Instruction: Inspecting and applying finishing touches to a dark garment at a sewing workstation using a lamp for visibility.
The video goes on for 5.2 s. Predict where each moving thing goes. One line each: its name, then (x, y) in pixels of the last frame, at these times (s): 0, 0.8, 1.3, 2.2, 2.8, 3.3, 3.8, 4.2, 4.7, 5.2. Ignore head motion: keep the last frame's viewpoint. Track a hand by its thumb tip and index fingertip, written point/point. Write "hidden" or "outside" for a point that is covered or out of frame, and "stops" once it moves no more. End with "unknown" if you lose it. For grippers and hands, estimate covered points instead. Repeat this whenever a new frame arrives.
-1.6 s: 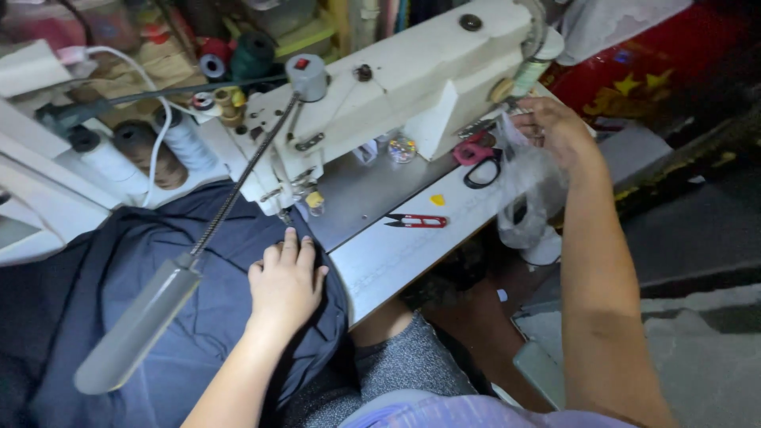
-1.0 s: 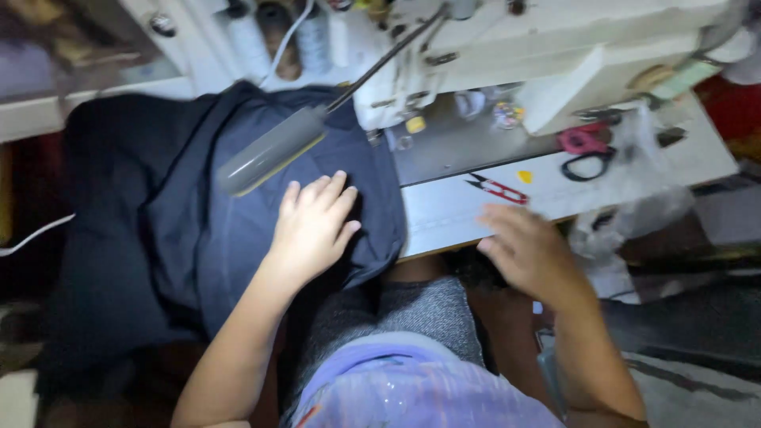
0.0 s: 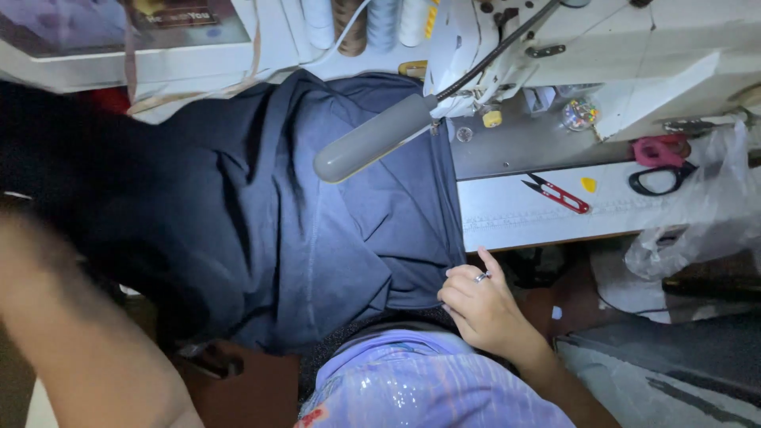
dark navy T-shirt: (268, 214) (287, 206) (305, 210) (302, 211) (295, 211) (289, 212) (291, 212) (292, 214) (295, 212) (306, 214)
left hand: (22, 115)/(47, 90) (320, 239)/(297, 237) (376, 224)/(371, 148) (425, 259)/(439, 226) (439, 281)/(451, 275) (445, 293)/(445, 286) (441, 290)/(443, 290) (442, 213)/(445, 177) (429, 222)/(442, 194) (452, 220)/(452, 176)
right hand: (447, 301)/(442, 303) (430, 317)/(429, 318) (455, 320)/(469, 323) (429, 327)/(444, 329) (438, 326)/(428, 325) (463, 267)/(465, 252) (453, 270)/(454, 251) (451, 270)/(447, 259) (458, 273)/(452, 264) (451, 279)/(447, 268)

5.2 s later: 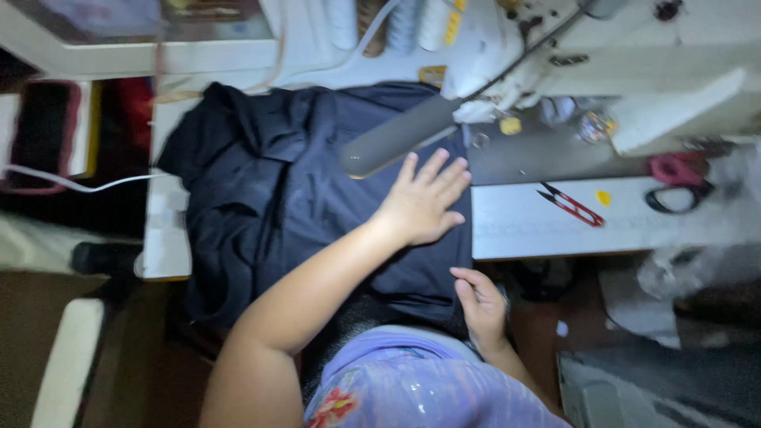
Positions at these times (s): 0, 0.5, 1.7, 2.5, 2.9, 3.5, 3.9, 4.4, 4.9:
dark navy T-shirt: (321, 208) (335, 202) (316, 202) stops
pale pink measuring tape: (277, 65) (277, 65) (289, 54) (560, 151) (440, 163) (451, 158) stops
left hand: (464, 222)/(467, 179) (453, 278)/(470, 243) (147, 125)/(151, 122) (442, 236)/(449, 235) (454, 231)/(458, 229) (461, 295)/(466, 274) (462, 285)/(469, 264) (463, 282)/(463, 265) (459, 280)/(462, 259)
right hand: (460, 281)/(456, 270) (463, 277)/(460, 269) (459, 275)/(458, 267) (554, 218)/(555, 218) (485, 238)/(478, 232) (481, 238)/(478, 236) stops

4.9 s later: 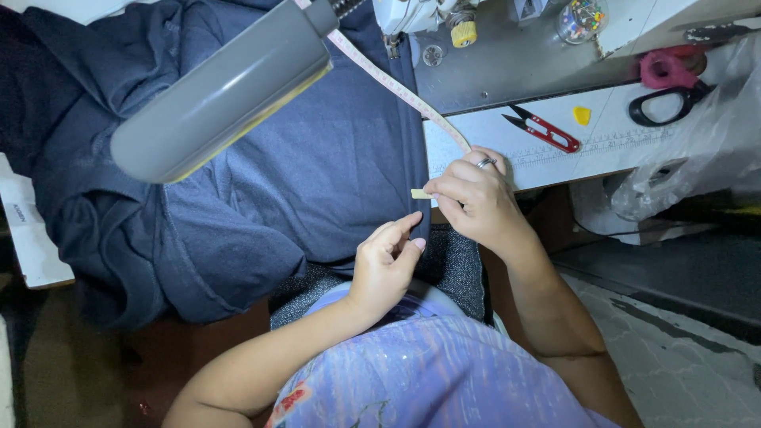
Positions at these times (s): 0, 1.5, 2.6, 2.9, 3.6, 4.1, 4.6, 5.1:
pale pink measuring tape: (392, 87) (394, 88) (396, 88) (397, 86) (164, 153) (38, 128) (38, 128) outside
left hand: (417, 241)/(418, 215) (420, 238)/(420, 208) (419, 233)/(429, 216) (421, 233)/(431, 217) (422, 239)/(431, 218) (422, 235)/(432, 216) (397, 257)/(408, 231) (104, 235)/(89, 215)
right hand: (438, 189)/(428, 193) (437, 189)/(429, 196) (438, 188)/(432, 195) (440, 191)/(429, 199) outside (426, 221)/(387, 213) (437, 221)/(402, 200) (436, 209)/(403, 201)

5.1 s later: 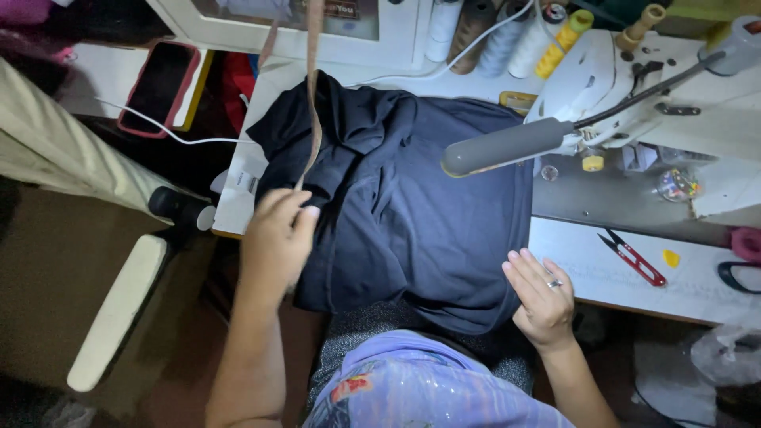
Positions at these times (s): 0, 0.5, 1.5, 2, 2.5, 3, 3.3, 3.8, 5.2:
dark navy T-shirt: (398, 208) (398, 208) (386, 202) (380, 201) (379, 197) (375, 194) (374, 193) (376, 189) (374, 161)
pale pink measuring tape: (315, 119) (349, 69) stops
left hand: (307, 209)/(307, 193) (341, 172)/(354, 165) (503, 258)/(515, 223) (500, 262)/(516, 231) (501, 254)/(516, 223) (501, 247)/(516, 215) (501, 244)/(517, 212) (502, 230)/(517, 199) (512, 177)/(511, 144)
right hand: (528, 283)/(503, 266) (537, 288)/(506, 266) (536, 284)/(512, 271) (532, 283)/(511, 270) (539, 275)/(512, 262) (538, 266)/(513, 255) (536, 262)/(513, 254) (539, 249)/(515, 240) (530, 206)/(520, 197)

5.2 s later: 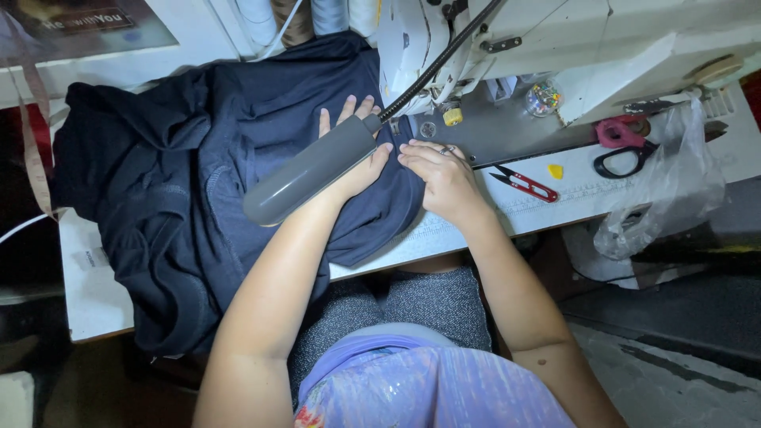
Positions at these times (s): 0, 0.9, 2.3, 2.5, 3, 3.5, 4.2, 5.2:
dark navy T-shirt: (232, 184) (245, 199) (251, 251) (269, 238) (254, 219) (253, 225) (258, 226) (248, 223)
left hand: (389, 146)/(376, 110) (225, 272)/(137, 246) outside (273, 139)/(244, 132) (260, 200)/(257, 153) (408, 296)/(422, 241) (423, 267)/(414, 216) (429, 284)/(431, 284)
right hand: (413, 172)/(402, 165) (401, 237)/(401, 202) (449, 348)/(411, 306) (415, 343)/(392, 309) (428, 318)/(423, 293) (444, 310)/(453, 302) (443, 324)/(435, 284) (423, 227)/(407, 209)

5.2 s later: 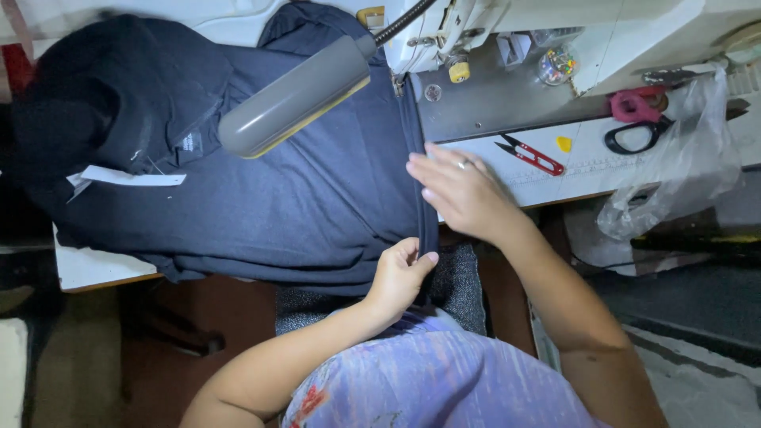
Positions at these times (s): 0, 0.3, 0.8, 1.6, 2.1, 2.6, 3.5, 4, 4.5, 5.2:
dark navy T-shirt: (244, 178) (237, 176) (241, 177) (249, 170) (224, 165) stops
pale pink measuring tape: (17, 26) (17, 26) (17, 26) (17, 26) outside (73, 73) (356, 44) (363, 60) (378, 67) (365, 87)
left hand: (426, 253)/(429, 253) (422, 250)/(426, 249) (417, 251)/(426, 257) (423, 277)/(419, 271) (13, 82)/outside (128, 102)/(148, 119) (448, 214)/(454, 218) (432, 143)/(440, 132) (414, 157)/(413, 166) (412, 161)/(400, 172)
right hand: (423, 189)/(407, 170) (414, 135)/(404, 102) (419, 151)/(403, 129) (425, 242)/(411, 221) (413, 210)/(405, 180) (392, 228)/(398, 174) (435, 201)/(434, 179) (463, 154)/(462, 156) (477, 145)/(476, 141) (431, 165)/(431, 164)

